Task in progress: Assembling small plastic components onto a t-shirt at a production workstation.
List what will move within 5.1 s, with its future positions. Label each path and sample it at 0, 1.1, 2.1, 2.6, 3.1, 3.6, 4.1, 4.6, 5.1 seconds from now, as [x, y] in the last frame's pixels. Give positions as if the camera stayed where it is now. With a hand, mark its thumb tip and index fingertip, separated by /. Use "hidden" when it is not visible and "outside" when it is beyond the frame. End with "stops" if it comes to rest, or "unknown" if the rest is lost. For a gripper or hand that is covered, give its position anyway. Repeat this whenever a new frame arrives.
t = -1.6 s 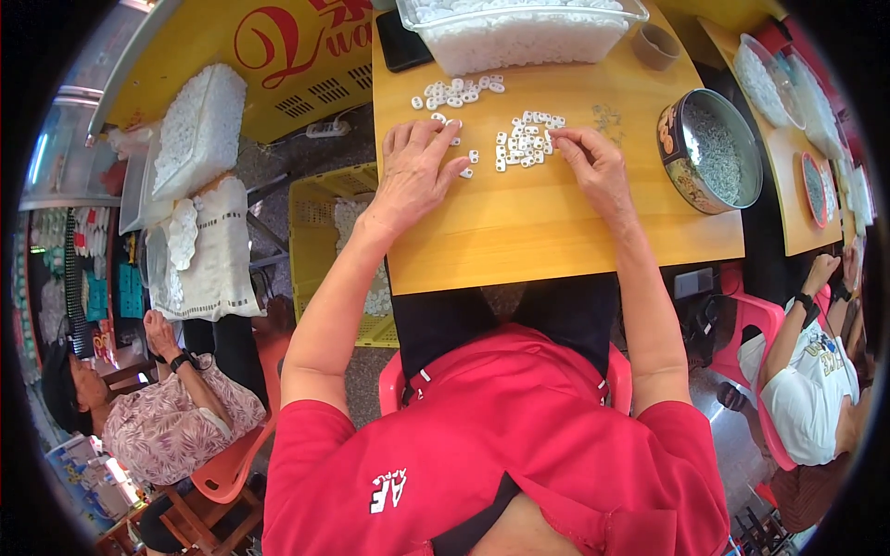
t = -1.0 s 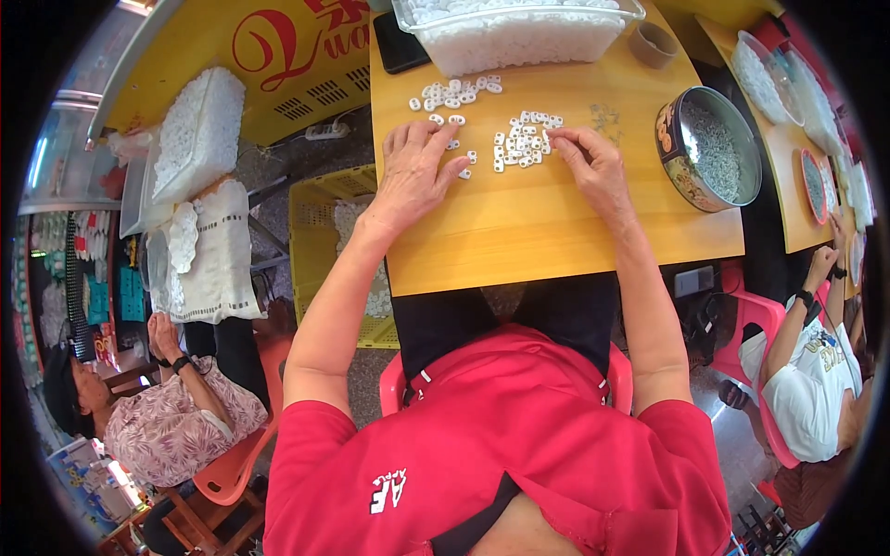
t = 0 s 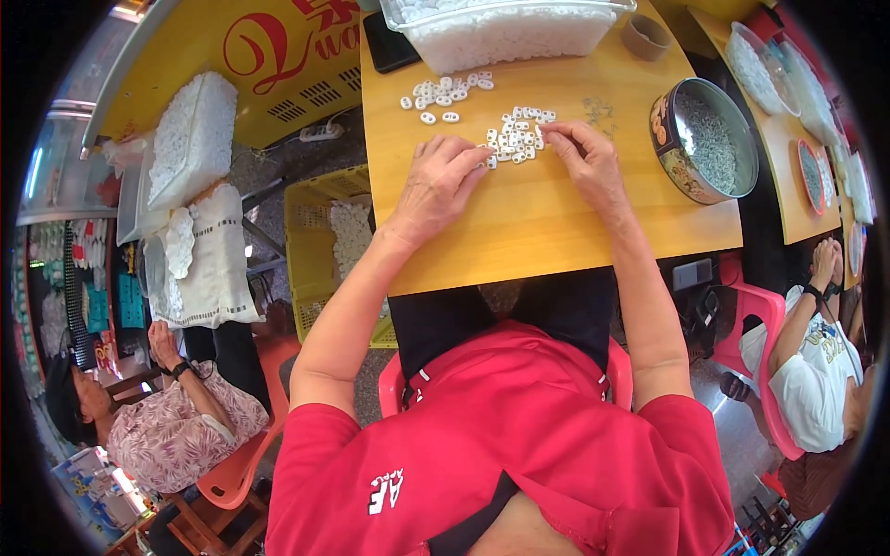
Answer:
left hand: [481, 172]/[487, 157] [505, 152]/[501, 149] [454, 146]/[447, 148] [460, 153]/[458, 144] [444, 149]/[440, 126] [478, 182]/[457, 142] [467, 148]/[446, 108] [446, 155]/[422, 120] [452, 138]/[436, 113]

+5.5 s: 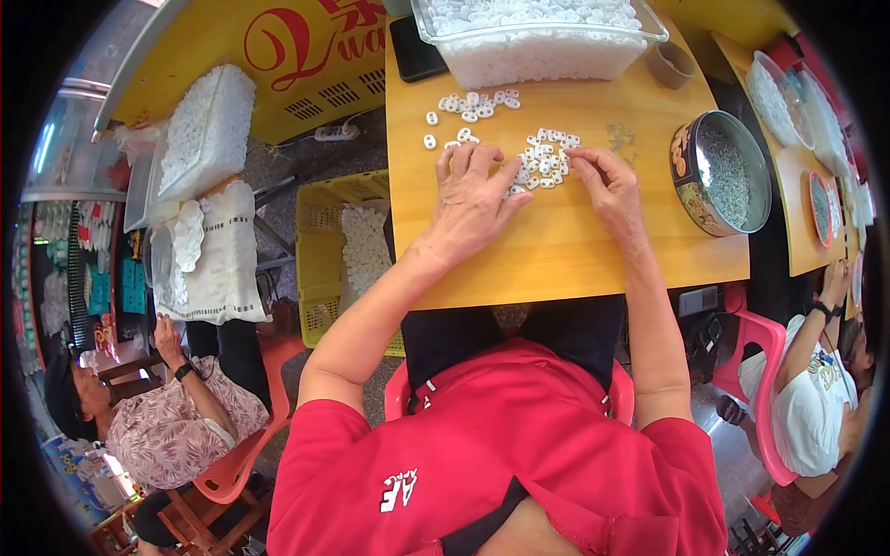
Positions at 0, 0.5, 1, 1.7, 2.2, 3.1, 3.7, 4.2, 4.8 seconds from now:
left hand: [522, 197]/[514, 166] [471, 171]/[461, 145] [490, 183]/[485, 155] [466, 166]/[470, 138] [454, 141]/[451, 117] [456, 134]/[448, 108] [453, 136]/[435, 107] [464, 151]/[458, 125] [465, 159]/[465, 131]

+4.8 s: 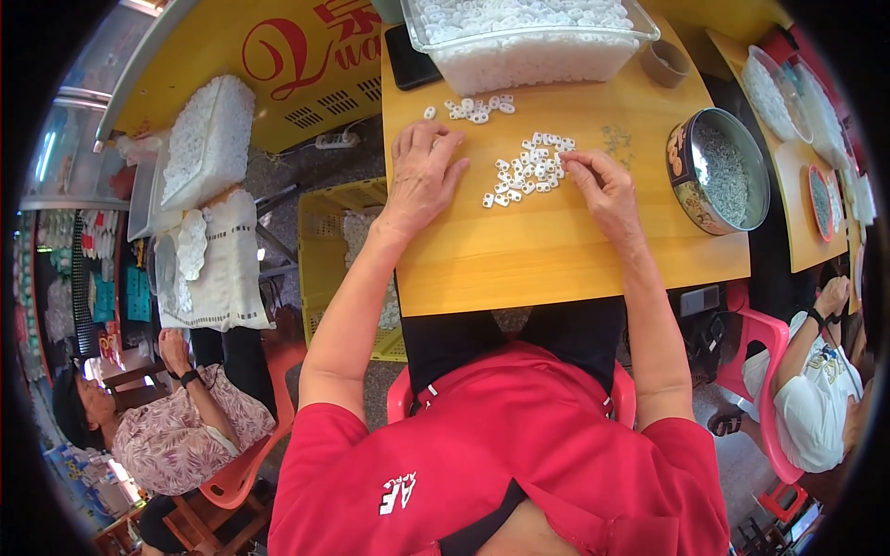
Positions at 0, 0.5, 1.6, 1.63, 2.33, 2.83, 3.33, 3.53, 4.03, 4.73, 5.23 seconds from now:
left hand: [461, 166]/[461, 137] [460, 141]/[452, 109] [449, 132]/[449, 121] stops
right hand: [571, 165]/[564, 159] [584, 161]/[573, 150] [477, 137]/[480, 132] [476, 137]/[478, 132] [473, 105]/[484, 101] [491, 126]/[487, 118] [501, 134]/[491, 127] [518, 140]/[507, 136] [517, 109]/[526, 103] [536, 97]/[545, 95] [515, 116]/[503, 108]

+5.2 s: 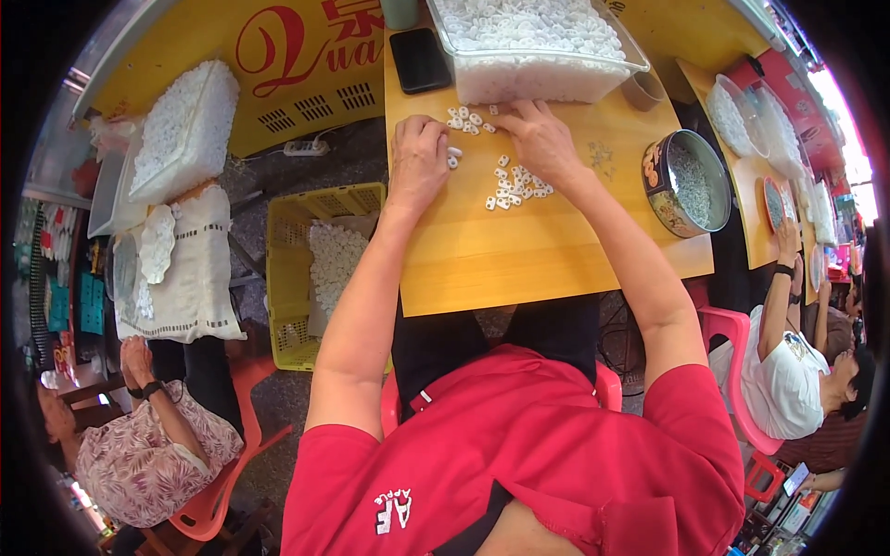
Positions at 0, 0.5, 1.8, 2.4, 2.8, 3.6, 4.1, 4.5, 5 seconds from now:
right hand: [509, 128]/[498, 120] [481, 116]/[483, 110] [464, 124]/[468, 118] [470, 122]/[476, 120] [464, 129]/[470, 125] [542, 107]/[549, 106] [482, 130]/[494, 112] [505, 126]/[514, 118] [492, 147]/[505, 129]

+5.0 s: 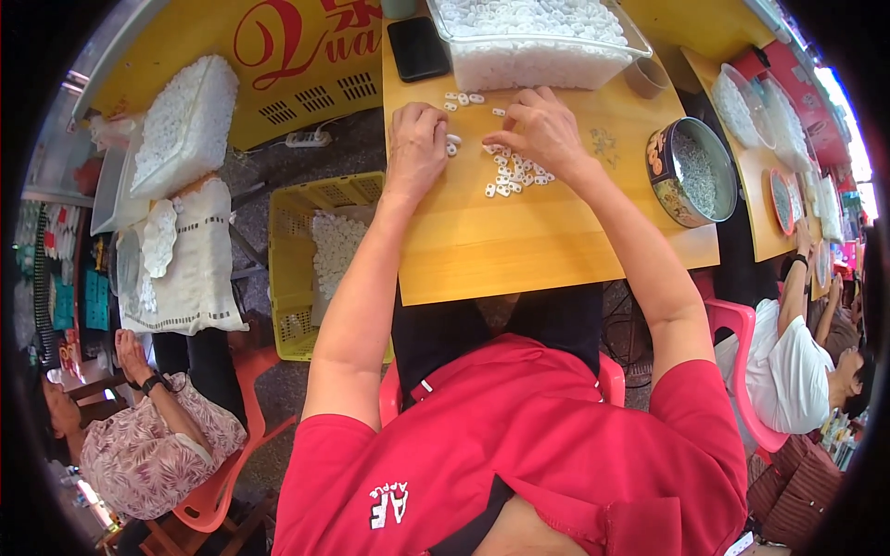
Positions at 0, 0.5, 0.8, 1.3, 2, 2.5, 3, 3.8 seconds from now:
left hand: [442, 122]/[443, 119] [444, 122]/[445, 119] [445, 122]/[445, 119] [444, 122]/[445, 118] [443, 122]/[444, 118] [442, 121]/[444, 117] [456, 137]/[443, 113] [480, 121]/[451, 87]
right hand: [494, 134]/[508, 116] [456, 101]/[460, 99] [463, 119]/[464, 115] [479, 108]/[480, 102] [476, 120]/[480, 112] [525, 150]/[525, 141] [504, 116]/[503, 111] [523, 105]/[513, 92]

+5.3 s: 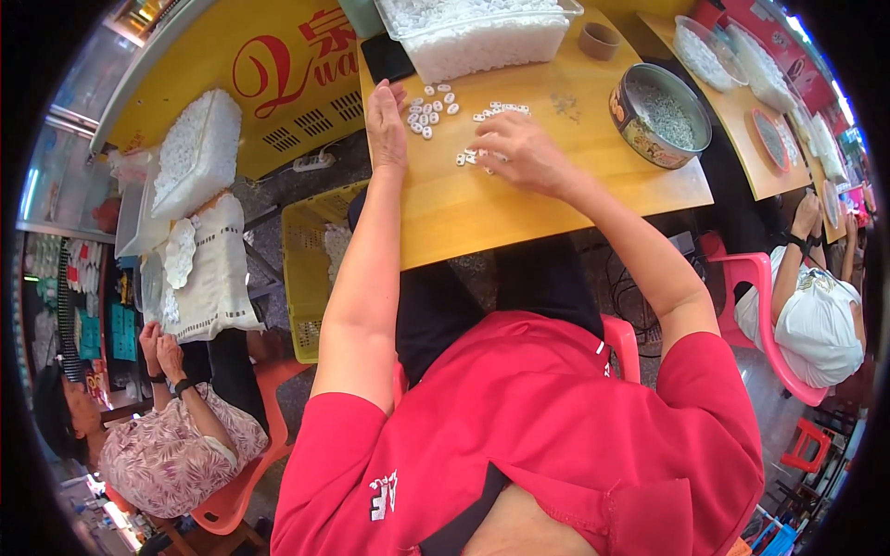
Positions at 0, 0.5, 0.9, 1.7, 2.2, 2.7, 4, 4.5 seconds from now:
small white two-hole plastic piece: [460, 160] [460, 160] [460, 160] [460, 160] [465, 155] [472, 159] [469, 164] [510, 155]
left hand: [382, 87]/[387, 79] [381, 86]/[389, 80] [381, 89]/[390, 82] [450, 156]/[444, 152] [458, 160]/[458, 156] [462, 163]/[469, 159] [468, 180]/[468, 170] [504, 169]/[505, 162]
right hand: [483, 158]/[479, 146] [506, 149]/[501, 141] [491, 168]/[486, 159] [542, 140]/[542, 133] [510, 158]/[509, 150] [486, 162]/[480, 162] [483, 165]/[473, 149] [520, 162]/[512, 152]

